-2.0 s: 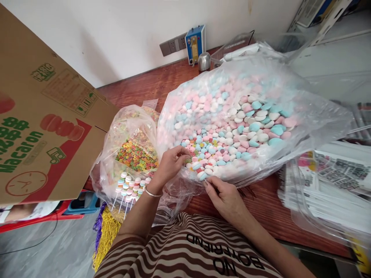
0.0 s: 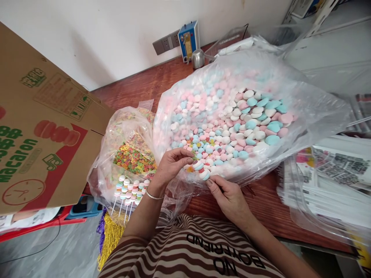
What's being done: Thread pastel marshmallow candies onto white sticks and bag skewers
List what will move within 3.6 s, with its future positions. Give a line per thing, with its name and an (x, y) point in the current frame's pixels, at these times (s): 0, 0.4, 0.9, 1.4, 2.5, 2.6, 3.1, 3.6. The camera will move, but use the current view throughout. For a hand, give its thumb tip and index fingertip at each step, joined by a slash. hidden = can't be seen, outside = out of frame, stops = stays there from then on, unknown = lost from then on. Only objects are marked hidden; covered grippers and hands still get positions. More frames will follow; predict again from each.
marshmallow skewer on white stick: (203, 172) (202, 171) (197, 164) (203, 164) (264, 168) stops
small green gummy candy: (194, 158) hidden hidden hidden (264, 150) (264, 150) (261, 151) (260, 151)
left hand: (196, 159)/(193, 157) (196, 158)/(193, 159) (193, 146)/(196, 152) (198, 150)/(203, 149) (239, 131)/(235, 128) (240, 129)/(236, 129) (238, 136)/(239, 131) (248, 121)/(249, 120)
right hand: (209, 181)/(210, 191) (207, 181)/(210, 194) (204, 180)/(201, 183) (206, 175)/(202, 179) (266, 186)/(253, 187) (266, 186)/(252, 188) stops

